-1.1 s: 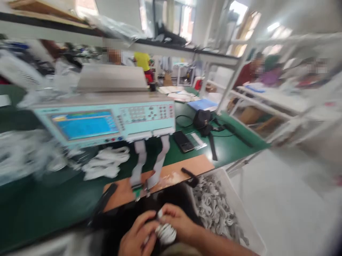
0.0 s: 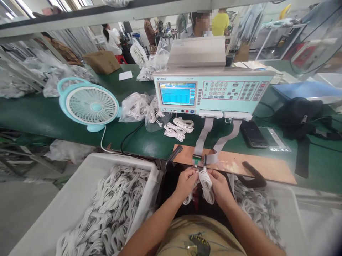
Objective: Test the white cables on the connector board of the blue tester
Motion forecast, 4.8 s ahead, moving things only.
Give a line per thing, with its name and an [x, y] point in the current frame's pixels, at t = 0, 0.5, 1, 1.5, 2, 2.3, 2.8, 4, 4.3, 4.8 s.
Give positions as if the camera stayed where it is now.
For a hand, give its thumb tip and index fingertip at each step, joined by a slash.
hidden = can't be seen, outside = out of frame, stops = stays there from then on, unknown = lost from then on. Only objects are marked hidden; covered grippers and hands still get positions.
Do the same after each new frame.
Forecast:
coiled white cable: [188, 197] [190, 196] [193, 194] [194, 194] [189, 197] [190, 196] [191, 193] stops
left hand: [200, 173]/[200, 180] [197, 169]/[197, 177] [196, 168]/[198, 174] [197, 169]/[198, 176] [199, 165]/[197, 175] [198, 165]/[197, 175] [198, 166]/[196, 175] [198, 166]/[197, 176] [194, 164]/[197, 175] [198, 164]/[198, 174]

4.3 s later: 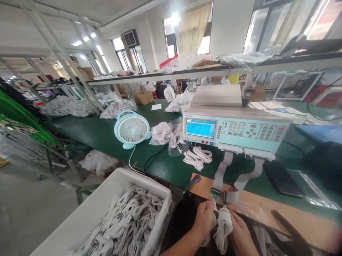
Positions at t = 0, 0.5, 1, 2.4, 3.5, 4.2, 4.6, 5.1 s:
coiled white cable: [223, 228] [223, 229] outside hidden hidden hidden hidden hidden
coiled white cable: [209, 233] [210, 237] [218, 247] [230, 251] [226, 231] [222, 223] stops
left hand: [214, 199]/[215, 214] [218, 201]/[217, 214] [221, 213]/[225, 226] unknown
right hand: [224, 211]/[220, 212] [224, 212]/[221, 213] [261, 246]/outside [231, 226]/[231, 235] [225, 209]/[222, 216] unknown

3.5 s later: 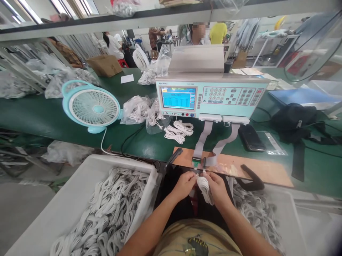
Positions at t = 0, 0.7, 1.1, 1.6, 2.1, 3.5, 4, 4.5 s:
coiled white cable: [204, 188] [201, 183] [200, 183] [200, 183] [199, 183] hidden hidden hidden
coiled white cable: hidden hidden hidden hidden [120, 192] [203, 204] [205, 200] [208, 196]
coiled white cable: hidden hidden hidden hidden [120, 215] [195, 214] [196, 207] [198, 200]
left hand: [198, 176]/[198, 184] [198, 171]/[200, 179] [122, 187]/[124, 185] [133, 204]/[131, 199] [124, 190]/[126, 184] [207, 195]/[206, 196] unknown

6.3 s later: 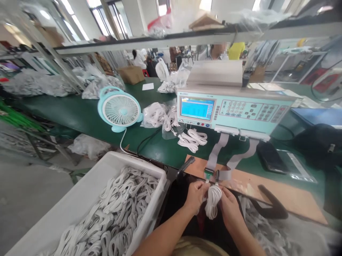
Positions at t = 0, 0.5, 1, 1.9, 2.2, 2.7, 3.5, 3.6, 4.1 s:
coiled white cable: [213, 201] [213, 201] [241, 220] hidden hidden hidden hidden hidden hidden
coiled white cable: [200, 210] [201, 213] [203, 217] [239, 220] [224, 221] [208, 217] [216, 198] stops
left hand: [210, 183]/[207, 193] [210, 182]/[207, 190] [212, 187]/[216, 198] [227, 238]/[229, 230] [218, 218]/[224, 219] [210, 196]/[212, 199] [209, 186]/[211, 189] [209, 186]/[211, 189] [207, 184]/[209, 191]
right hand: [216, 188]/[213, 188] [215, 188]/[213, 185] [238, 206]/[237, 212] [247, 211]/[235, 216] [227, 208]/[223, 201] [214, 214]/[210, 215] [218, 188]/[216, 192] stops

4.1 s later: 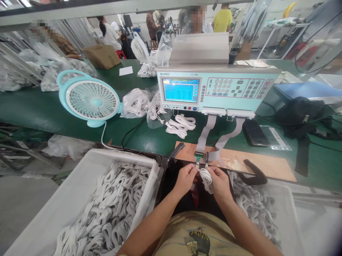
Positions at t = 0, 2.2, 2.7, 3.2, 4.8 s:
coiled white cable: hidden hidden [123, 203] [197, 192] [195, 193]
coiled white cable: hidden hidden [118, 209] [194, 198] [191, 211]
left hand: [197, 167]/[199, 172] [89, 240]/[86, 231] [116, 185]/[119, 180] [200, 169]/[198, 174] [205, 174]/[203, 183]

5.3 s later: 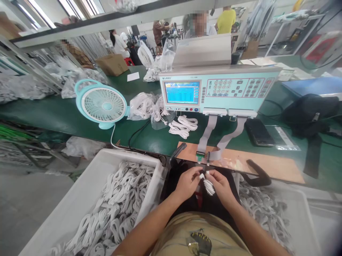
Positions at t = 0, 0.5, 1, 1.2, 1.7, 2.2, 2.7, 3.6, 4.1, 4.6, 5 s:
coiled white cable: [192, 204] [192, 199] [193, 194] [192, 192] [194, 189] [197, 189] [193, 190] [199, 198] [218, 192] [214, 195] [208, 202]
left hand: [201, 178]/[204, 171] [200, 174]/[203, 169] [198, 170]/[197, 173] [201, 169]/[200, 172] [199, 166]/[199, 174] [200, 165]/[201, 173] [200, 162]/[201, 170] [191, 168]/[194, 177] [211, 193]/[214, 190] [210, 195]/[215, 191] [206, 194]/[211, 194]
right hand: [208, 175]/[208, 178] [207, 169]/[207, 172] [207, 167]/[208, 173] [207, 167]/[208, 171] [207, 167]/[207, 171] [207, 167]/[206, 170] [207, 167]/[204, 167] [243, 198]/[247, 196] [218, 197]/[217, 181] [212, 200]/[212, 182] [212, 194]/[207, 198]

